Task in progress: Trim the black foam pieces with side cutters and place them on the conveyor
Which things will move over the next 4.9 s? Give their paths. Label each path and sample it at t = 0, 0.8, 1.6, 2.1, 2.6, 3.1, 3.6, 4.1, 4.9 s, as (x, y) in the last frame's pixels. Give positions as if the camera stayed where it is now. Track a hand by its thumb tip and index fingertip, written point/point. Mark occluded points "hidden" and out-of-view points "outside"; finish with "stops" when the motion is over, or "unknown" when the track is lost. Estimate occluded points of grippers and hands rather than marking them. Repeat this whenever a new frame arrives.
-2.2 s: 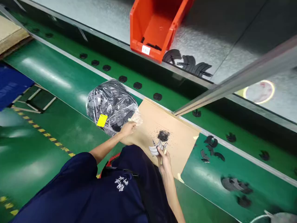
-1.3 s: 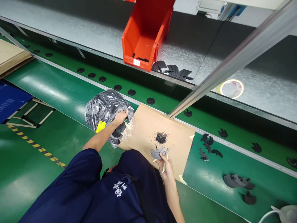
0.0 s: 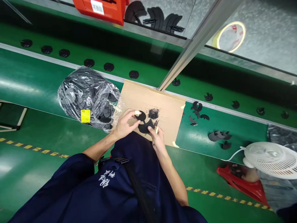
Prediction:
side cutters: (156, 129) (157, 128) (155, 129) (155, 127) (156, 129) (163, 132) (160, 136) (159, 137) (163, 135)
left hand: (139, 119)/(141, 113) (146, 118)/(147, 114) (149, 121)/(151, 119) (147, 122)/(152, 121) (150, 121)/(151, 113) (152, 123)/(152, 122) (152, 133)/(156, 126) (151, 133)/(154, 128) (151, 133)/(153, 128)
right hand: (148, 125)/(147, 123) (149, 125)/(148, 122) (146, 126)/(146, 125) (146, 126)/(148, 127) (147, 126)/(148, 127) (152, 127)/(153, 126) (152, 131)/(151, 130) (150, 132)/(150, 132) (156, 133)/(155, 129)

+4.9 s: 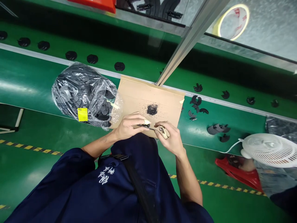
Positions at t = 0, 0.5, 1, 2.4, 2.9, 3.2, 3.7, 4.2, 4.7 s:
side cutters: (162, 131) (159, 127) (158, 124) (164, 128) (160, 124) (159, 124) (157, 125) (159, 120) (161, 119)
black foam piece: (145, 126) (145, 125) (145, 122) (149, 118) (149, 121) (149, 122) (149, 125) (147, 123) (147, 111)
left hand: (150, 130)/(151, 124) (151, 130)/(150, 124) (150, 126)/(148, 120) (150, 120)/(152, 116) (151, 125)/(150, 119) (149, 123)/(149, 119) (146, 123)/(149, 121) (143, 122)/(147, 119) (147, 113)/(148, 112)
right hand: (154, 129)/(153, 125) (158, 125)/(155, 121) (159, 123)/(158, 125) (159, 124)/(156, 122) (161, 122)/(155, 118) (159, 122)/(154, 117) (157, 125)/(154, 118) (161, 120)/(157, 117) (161, 120)/(159, 120)

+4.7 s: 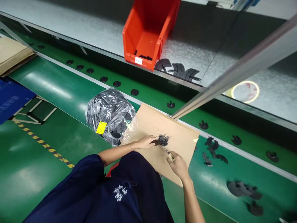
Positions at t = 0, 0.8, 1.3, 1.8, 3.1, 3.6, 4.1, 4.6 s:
side cutters: (169, 154) (167, 163) (168, 163) (164, 152) (170, 161) (167, 165) (167, 162) (168, 166)
black foam piece: (157, 142) (154, 98) (149, 99) stops
black foam piece: (171, 105) (171, 105) (170, 106) (155, 151) (157, 156) (154, 154) (155, 158) (156, 159)
left hand: (155, 143)/(157, 142) (163, 105)/(164, 101) (169, 106)/(169, 104) (158, 151)/(155, 151) (151, 151)/(156, 149) (155, 152)/(157, 147) (155, 156)/(163, 147) (158, 159)/(164, 148)
right hand: (169, 155)/(166, 155) (163, 161)/(162, 160) (165, 160)/(164, 161) (159, 145)/(158, 147) (159, 158)/(161, 159) stops

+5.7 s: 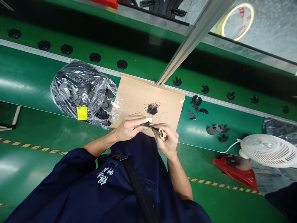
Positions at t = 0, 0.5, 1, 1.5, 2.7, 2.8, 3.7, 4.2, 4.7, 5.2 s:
side cutters: (162, 133) (162, 135) (164, 138) (162, 136) (158, 130) (158, 125) (161, 121) (170, 134) (160, 126) (161, 123)
black foam piece: (149, 126) (146, 127) (149, 132) (149, 132) (144, 127) (142, 123) (148, 116) (150, 124) (151, 126) (149, 123)
left hand: (150, 128)/(154, 122) (150, 129)/(150, 117) (141, 131)/(150, 129) (150, 131)/(150, 131) (149, 130)/(149, 125) (148, 125)/(148, 120) (148, 116)/(146, 112) (147, 120)/(153, 119) (149, 125)/(155, 122) (150, 126)/(156, 120)
right hand: (153, 129)/(152, 128) (153, 130)/(152, 130) (153, 133)/(153, 133) (153, 132)/(152, 131) (159, 127)/(155, 126) (161, 123)/(158, 122) (155, 118)/(155, 116) (160, 129)/(156, 126) (164, 124)/(158, 119) (167, 122)/(161, 120)

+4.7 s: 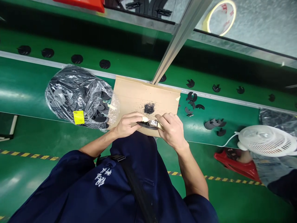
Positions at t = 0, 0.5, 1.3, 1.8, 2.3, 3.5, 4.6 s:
black foam piece: (148, 125) (146, 122) (138, 102) (134, 73) (120, 70) stops
black foam piece: (163, 78) (163, 78) (163, 78) (163, 78) hidden (146, 124) (142, 121)
left hand: (144, 123)/(149, 120) (145, 124)/(150, 118) (143, 99)/(141, 102) (145, 74)/(144, 73) unknown
right hand: (160, 122)/(154, 117) (163, 119)/(157, 118) (157, 123)/(156, 121) (152, 123)/(150, 122) (154, 119)/(152, 117) (146, 120)/(148, 122) (145, 120)/(146, 121)

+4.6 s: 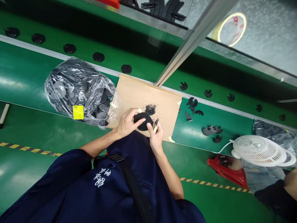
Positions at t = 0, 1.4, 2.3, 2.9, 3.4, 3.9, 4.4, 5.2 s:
side cutters: (156, 126) (155, 128) (156, 132) (155, 138) (156, 139) (155, 142) stops
black foam piece: (143, 121) (144, 123) (144, 126) (142, 130) (142, 133) (143, 133) (143, 136) (142, 135)
left hand: (144, 117)/(140, 113) (147, 124)/(145, 120) (147, 127)/(148, 123) (147, 134)/(152, 125) (148, 137)/(149, 130) (147, 136)/(155, 125) (148, 138)/(155, 128) (148, 139)/(149, 132)
right hand: (148, 121)/(148, 123) (146, 123)/(148, 123) (146, 127)/(146, 127) (149, 132)/(146, 130) (148, 133)/(146, 131) (151, 134)/(147, 131) (150, 137)/(146, 134) (150, 137)/(146, 132)

